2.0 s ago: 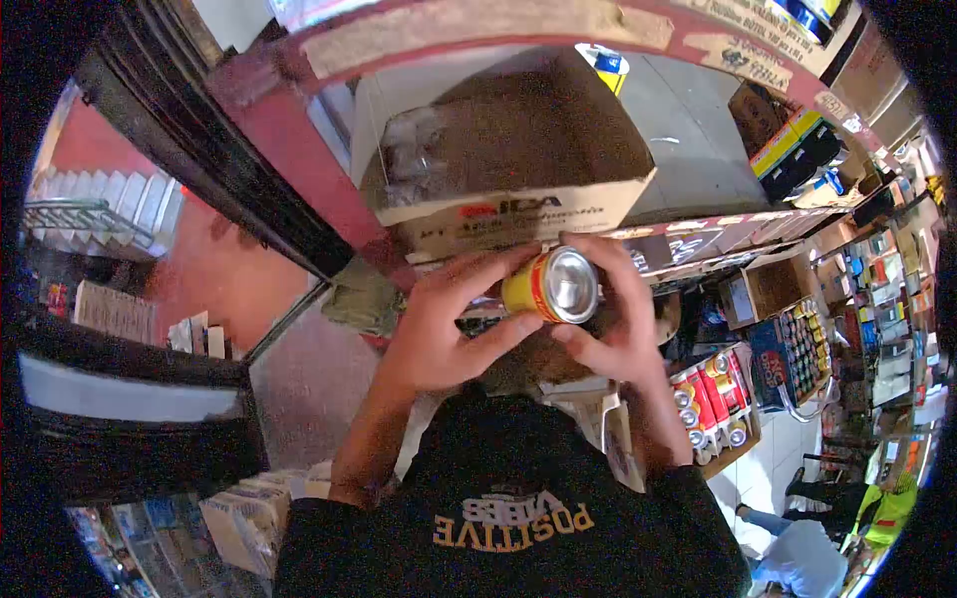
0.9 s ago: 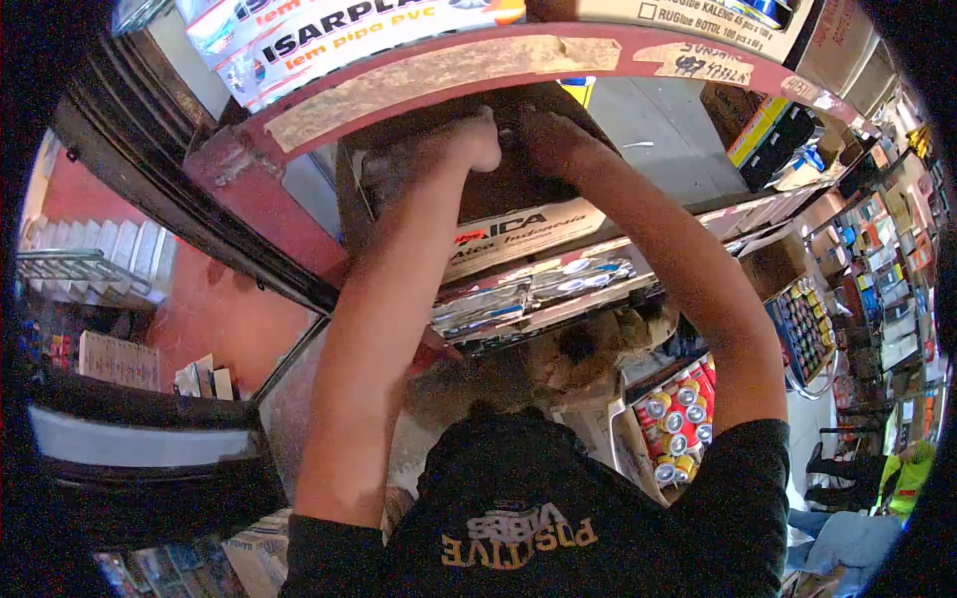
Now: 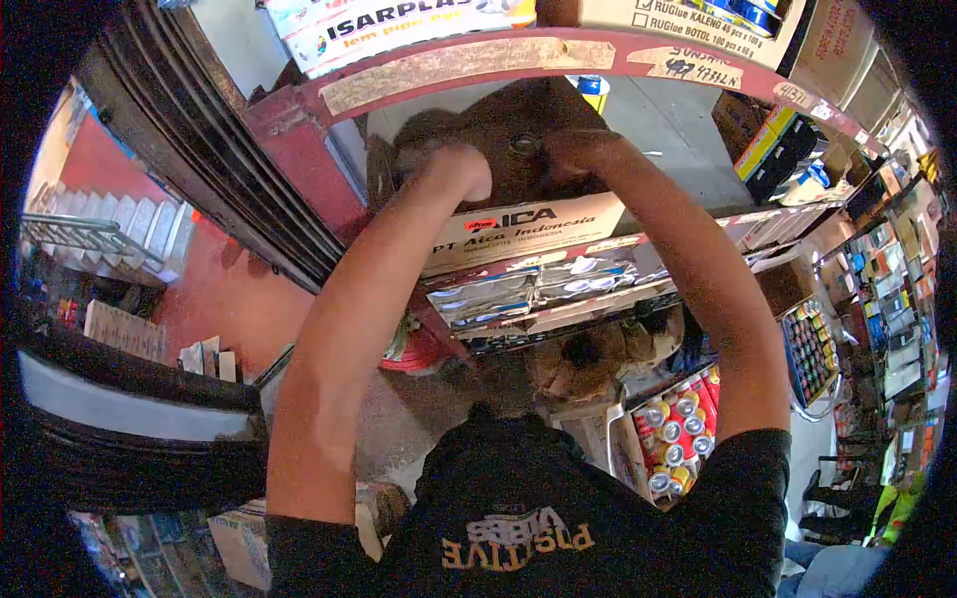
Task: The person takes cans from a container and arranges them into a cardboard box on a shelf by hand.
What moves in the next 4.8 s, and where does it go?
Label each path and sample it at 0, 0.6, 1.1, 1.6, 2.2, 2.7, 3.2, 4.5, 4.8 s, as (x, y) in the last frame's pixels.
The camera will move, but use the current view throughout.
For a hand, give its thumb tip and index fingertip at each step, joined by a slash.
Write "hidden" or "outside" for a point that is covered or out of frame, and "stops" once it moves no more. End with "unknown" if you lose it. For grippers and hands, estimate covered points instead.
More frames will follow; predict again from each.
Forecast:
small yellow can with silver lid: (525, 151) (526, 142) (541, 119) (539, 116) hidden hidden hidden hidden (535, 112)
small yellow can with silver lid: hidden hidden hidden hidden hidden hidden hidden (648, 389) (613, 357)
left hand: (465, 189)/(462, 181) (513, 150)/(500, 136) (505, 161)/(504, 136) (513, 103)/(504, 80) (519, 92)/(510, 86) (581, 114)/(592, 108) (647, 373)/(652, 371) (638, 405)/(658, 375) (598, 377)/(619, 337)
right hand: (559, 168)/(553, 156) (529, 169)/(533, 155) (544, 167)/(540, 151) (537, 140)/(532, 122) (537, 141)/(528, 122) (681, 258)/(676, 226) (672, 446)/(682, 436) (649, 391)/(653, 379) (621, 360)/(626, 342)

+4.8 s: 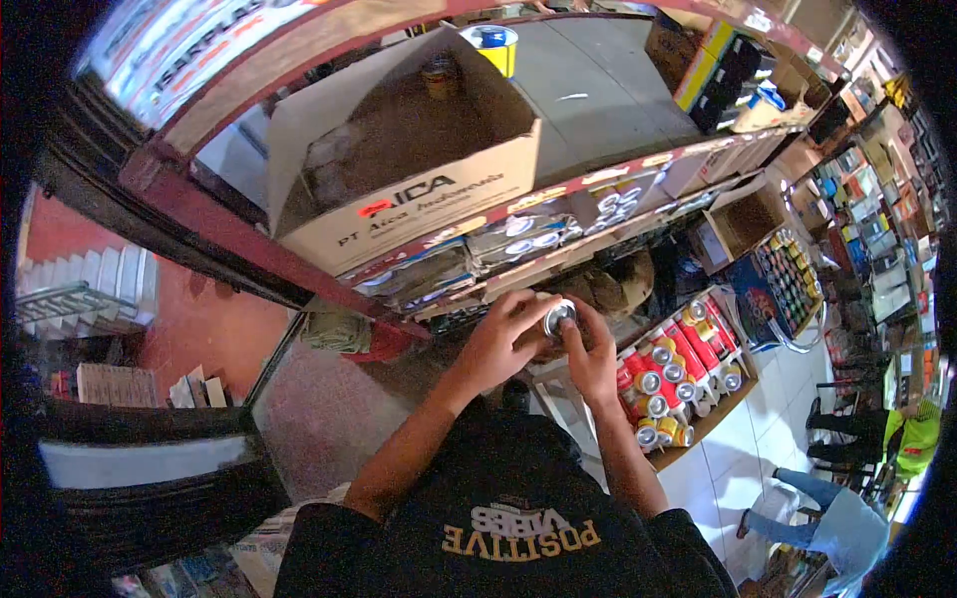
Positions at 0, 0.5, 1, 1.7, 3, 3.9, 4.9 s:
small yellow can with silver lid: (558, 320) (434, 201) (428, 83) (411, 97) (406, 89) stops
left hand: (543, 344)/(557, 298) (414, 245)/(392, 161) (419, 89)/(406, 51) (377, 128)/(375, 111) (387, 132)/(397, 122) (439, 151)/(435, 137) (442, 157)/(427, 162)
right hand: (567, 322)/(571, 301) (434, 257)/(467, 170) (447, 89)/(427, 69) (456, 123)/(448, 117) (452, 137)/(441, 127) (659, 371)/(665, 355) (616, 272)/(655, 246)

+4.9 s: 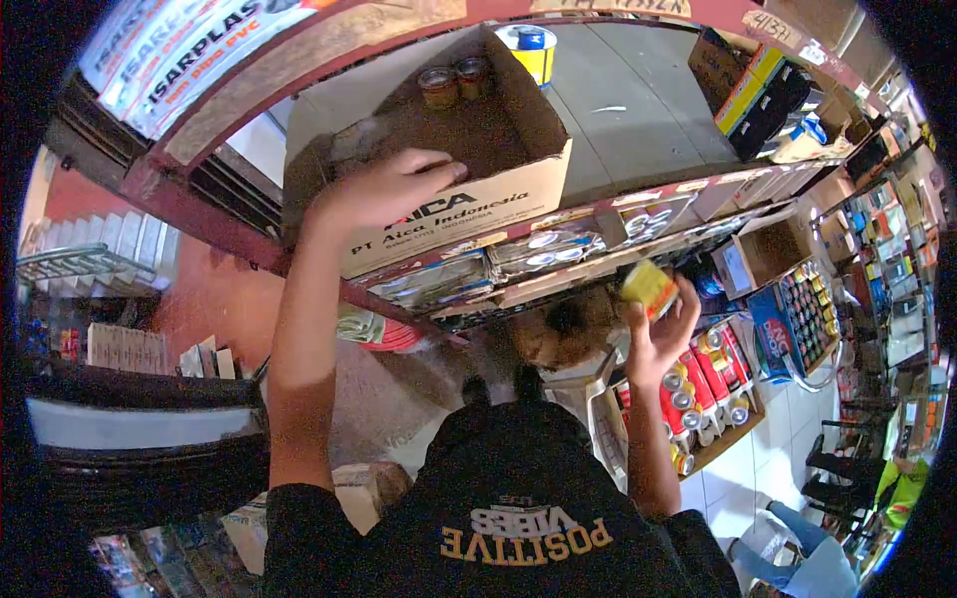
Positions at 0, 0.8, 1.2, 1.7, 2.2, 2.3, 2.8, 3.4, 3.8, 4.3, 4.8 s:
small yellow can with silver lid: (649, 289) (424, 117) (440, 139) (416, 126) (403, 108) (400, 100) stops
left hand: (464, 172)/(449, 172) (413, 135)/(400, 112) (406, 170)/(410, 153) (387, 151)/(391, 137) (389, 140)/(392, 127) (389, 139)/(392, 122) (380, 144)/(387, 121) (393, 147)/(396, 137) (409, 149)/(411, 145) (422, 129)/(421, 111) (511, 173)/(518, 155)
right hand: (635, 306)/(679, 282) (436, 121)/(412, 91) (456, 132)/(448, 114) (459, 151)/(454, 144) (458, 163)/(456, 148) (455, 165)/(453, 152) (468, 166)/(466, 158) (460, 160)/(455, 153) (467, 127)/(460, 116) (576, 244)/(563, 226) (657, 406)/(659, 400)

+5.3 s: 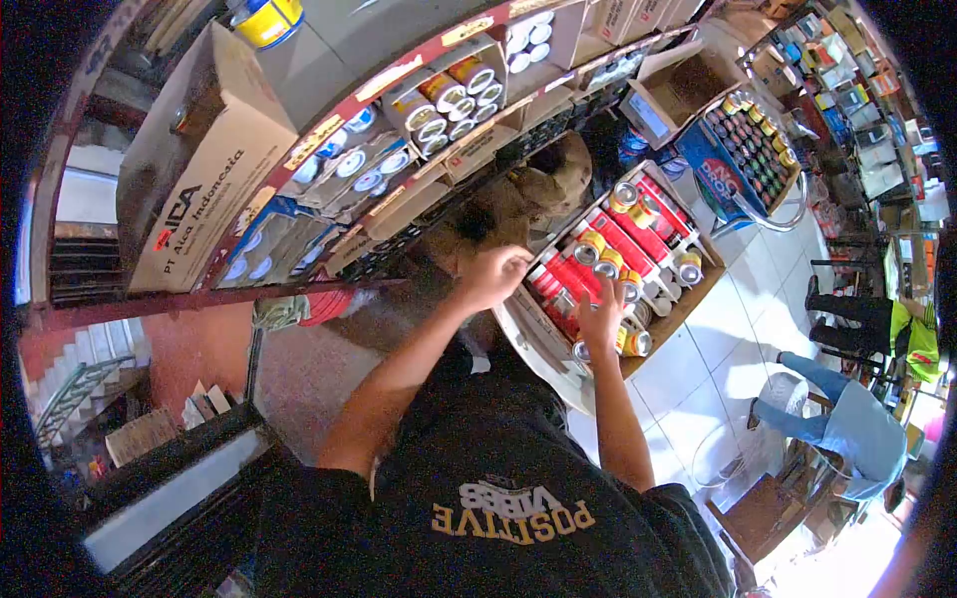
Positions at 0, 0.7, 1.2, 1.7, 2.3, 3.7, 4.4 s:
small yellow can with silver lid: (589, 248) (579, 246) (414, 276) (247, 269) (153, 139) (213, 84) hidden
left hand: (525, 264)/(529, 256) (508, 290)/(510, 276) (413, 301)/(391, 254) (246, 294)/(196, 259) (146, 163)/(124, 138) (211, 104)/(218, 82) (218, 104)/(224, 76)
right hand: (586, 294)/(599, 275) (588, 248)/(590, 235) (426, 271)/(425, 256) (254, 268)/(230, 244) (151, 126)/(145, 119) (203, 130)/(208, 132) (197, 103)/(187, 98)

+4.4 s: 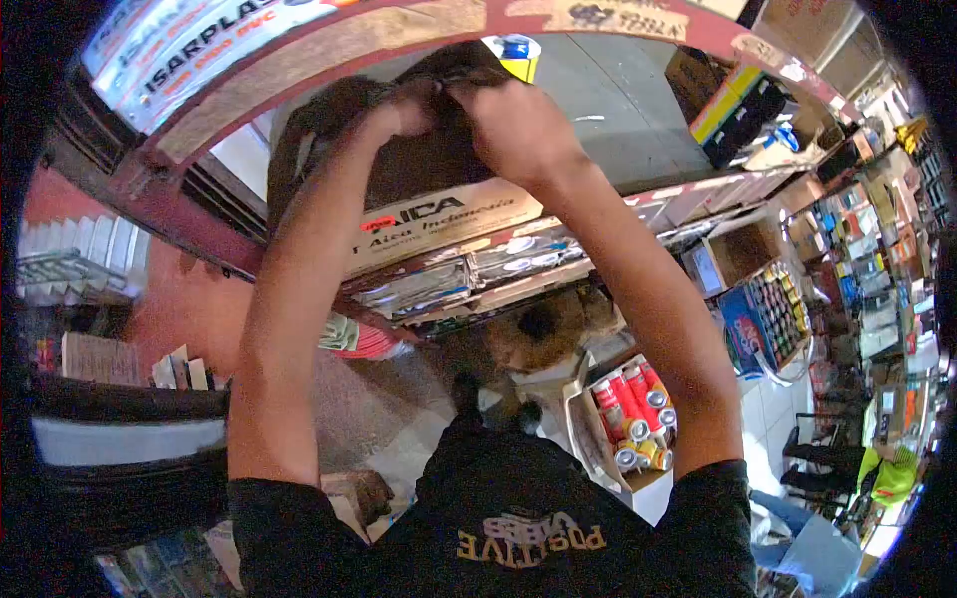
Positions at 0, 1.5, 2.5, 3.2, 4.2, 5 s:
small yellow can with silver lid: (639, 431) (651, 347) (434, 104) (443, 148) (428, 114) (428, 114)
left hand: (430, 115)/(444, 91) (396, 140)/(404, 125) (394, 114)/(398, 84) (414, 157)/(400, 137) (390, 156)/(393, 139) (389, 143)/(394, 112)
right hand: (493, 122)/(471, 103) (619, 357)/(649, 327) (443, 121)/(435, 90) (458, 127)/(446, 115) (454, 142)/(433, 127) (485, 138)/(463, 123)

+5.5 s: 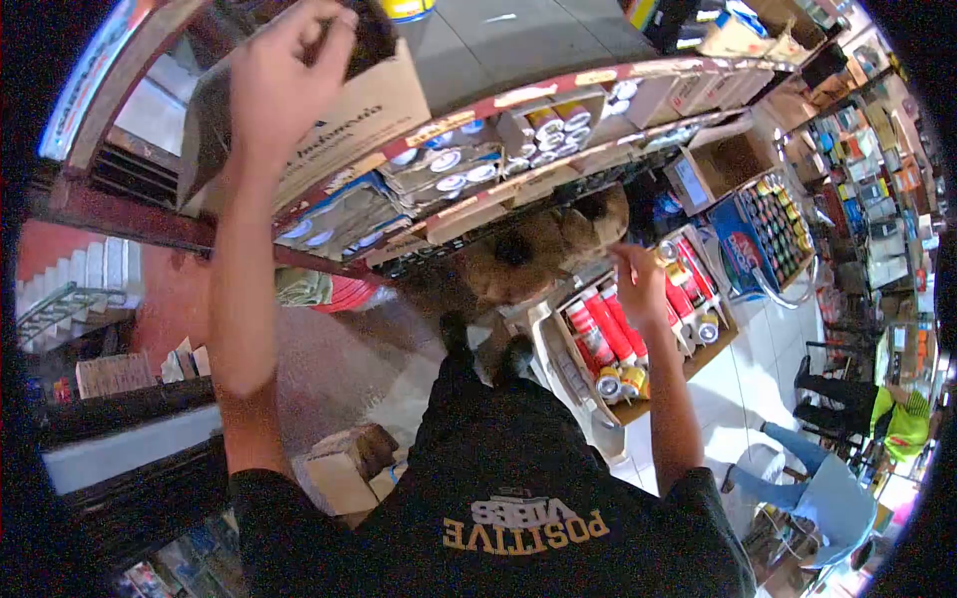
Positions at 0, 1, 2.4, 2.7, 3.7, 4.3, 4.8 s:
small yellow can with silver lid: (609, 383) (608, 369) (383, 283) (318, 260) (273, 98) (282, 88) (285, 76)
left hand: (346, 23)/(341, 18) (598, 376)/(603, 357) (377, 274)/(380, 258) (306, 245)/(343, 232) (271, 91)/(273, 50) (272, 112)/(271, 79) (276, 93)/(263, 75)
right hand: (624, 259)/(617, 250) (614, 366)/(615, 356) (428, 309)/(422, 249) (372, 277)/(355, 217) (306, 88)/(279, 60) (338, 107)/(321, 96) (341, 98)/(336, 94)

